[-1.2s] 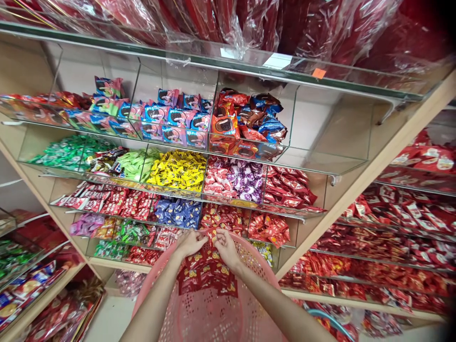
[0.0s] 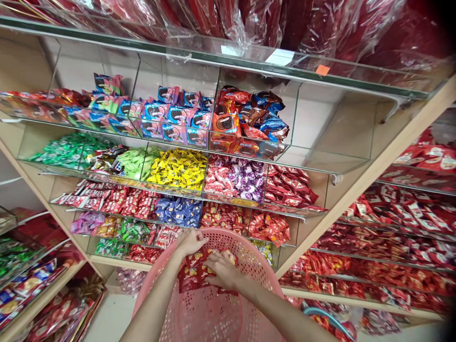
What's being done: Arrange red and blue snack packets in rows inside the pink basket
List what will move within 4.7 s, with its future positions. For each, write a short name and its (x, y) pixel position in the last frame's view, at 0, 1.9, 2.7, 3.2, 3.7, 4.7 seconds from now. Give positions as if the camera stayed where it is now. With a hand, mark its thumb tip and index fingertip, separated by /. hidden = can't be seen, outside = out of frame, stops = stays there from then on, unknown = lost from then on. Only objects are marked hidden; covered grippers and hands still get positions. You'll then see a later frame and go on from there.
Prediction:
red snack packet: hidden hidden (216, 228) (223, 241) (222, 243) (215, 249)
right hand: (207, 281)/(204, 269) (207, 216)/(210, 223) (224, 224)/(228, 227) (226, 229)/(226, 231) (218, 248)/(220, 234) (219, 261)/(214, 242)

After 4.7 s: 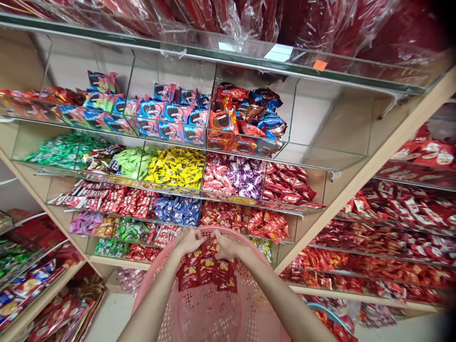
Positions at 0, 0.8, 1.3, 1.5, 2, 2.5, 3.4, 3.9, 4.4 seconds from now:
pink perforated plastic basket: (206, 298) (206, 296) (206, 294) (207, 292) (206, 289) (206, 292) stops
red snack packet: hidden hidden hidden hidden hidden (227, 219) (220, 244) (222, 247) (223, 249)

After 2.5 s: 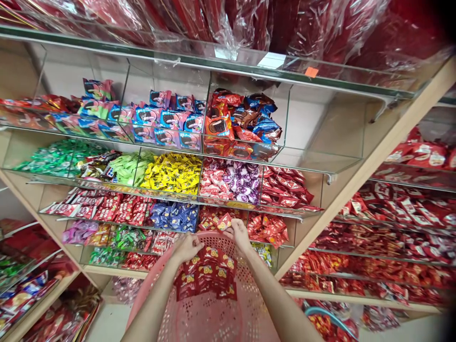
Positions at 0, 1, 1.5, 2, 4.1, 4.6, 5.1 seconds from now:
red snack packet: (225, 224) (218, 250) (221, 254) (222, 255) hidden hidden hidden
right hand: (232, 220)/(231, 223) (221, 259)/(214, 239) (226, 263)/(218, 249) (221, 244)/(221, 241) (218, 252)/(215, 254) (213, 251)/(213, 254) (209, 252)/(210, 250)

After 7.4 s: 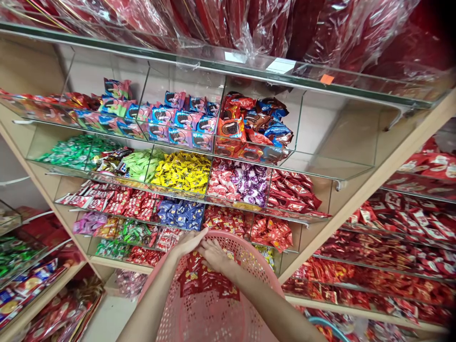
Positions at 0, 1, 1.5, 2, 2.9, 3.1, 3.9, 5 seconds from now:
red snack packet: hidden hidden hidden hidden (229, 238) (223, 250) (223, 260) (224, 268)
right hand: (202, 264)/(195, 251) (233, 222)/(234, 225) (233, 226)/(234, 227) unknown

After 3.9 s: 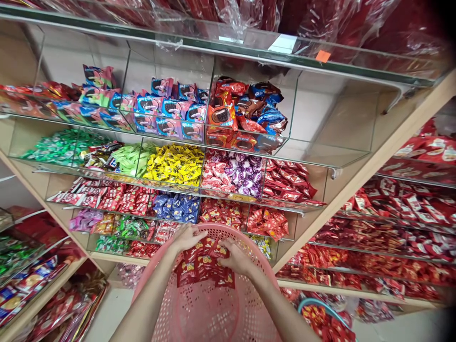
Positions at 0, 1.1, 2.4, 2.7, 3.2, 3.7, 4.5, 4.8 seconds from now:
red snack packet: hidden hidden hidden hidden (225, 218) (217, 217) (228, 233) (219, 242)
right hand: (221, 261)/(218, 247) (220, 267)/(219, 260) unknown

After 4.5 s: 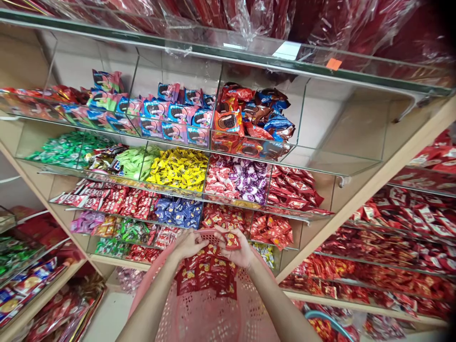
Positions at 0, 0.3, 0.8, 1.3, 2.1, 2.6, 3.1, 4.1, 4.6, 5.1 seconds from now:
red snack packet: (232, 240) (221, 250) (213, 252) (208, 261) hidden hidden hidden hidden hidden hidden
red snack packet: hidden hidden hidden hidden hidden hidden hidden (214, 244) (195, 262) (191, 272)
left hand: (208, 241)/(199, 246) (209, 241)/(200, 246) (209, 241)/(200, 246) (208, 240)/(200, 247) (209, 240)/(201, 247) (210, 240)/(200, 246) (209, 241)/(200, 247) (206, 232)/(202, 234) (206, 232)/(202, 239) (206, 232)/(203, 239)
right hand: (231, 230)/(219, 230) (221, 240)/(217, 238) (210, 256)/(211, 247) (211, 273)/(207, 256) (227, 223)/(233, 222) (224, 228)/(231, 223) (232, 227)/(235, 221) (219, 251)/(218, 246) (192, 268)/(190, 259) (192, 276)/(188, 267)

